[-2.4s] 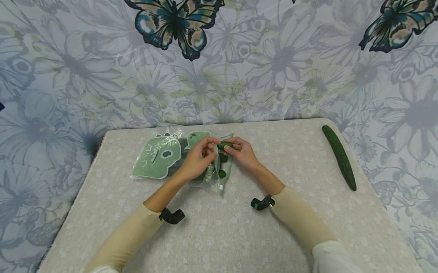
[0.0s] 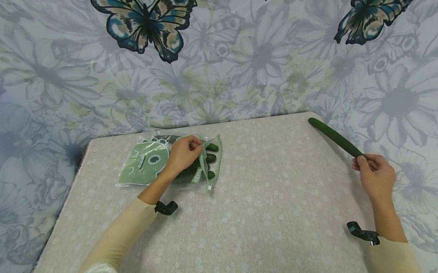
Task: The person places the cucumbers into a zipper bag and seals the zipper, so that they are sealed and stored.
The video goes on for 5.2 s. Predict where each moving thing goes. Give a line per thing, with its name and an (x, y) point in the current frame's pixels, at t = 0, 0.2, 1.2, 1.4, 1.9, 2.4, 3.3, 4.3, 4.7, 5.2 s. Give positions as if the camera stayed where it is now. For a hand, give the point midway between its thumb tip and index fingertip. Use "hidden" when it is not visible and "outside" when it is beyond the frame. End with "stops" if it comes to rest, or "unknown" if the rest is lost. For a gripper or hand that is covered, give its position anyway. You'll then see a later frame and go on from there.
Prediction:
long dark green cucumber: (339, 139) (340, 137) (295, 145) (279, 147) (242, 146) (211, 147) (180, 148) hidden hidden hidden
left hand: (196, 146) (195, 147) (201, 142) (201, 141) (201, 141) (201, 140) (199, 139) (209, 149) (207, 153) (218, 158)
right hand: (353, 157) (358, 152) (325, 154) (309, 154) (274, 149) (241, 149) (203, 149) (233, 157) (237, 160) (235, 162)

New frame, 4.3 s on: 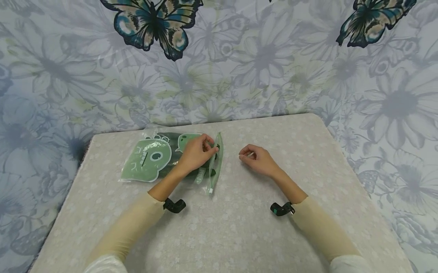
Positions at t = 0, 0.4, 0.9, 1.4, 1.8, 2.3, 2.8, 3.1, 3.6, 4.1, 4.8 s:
left hand: (210, 147) (209, 150) (220, 156) (195, 193) (199, 188) (198, 189) (201, 186) (198, 183) (199, 181) (197, 182) (199, 178)
right hand: (234, 155) (238, 158) (236, 160) (216, 183) (209, 190) (206, 187) (209, 184) (212, 175) (214, 166) (217, 156) (221, 138)

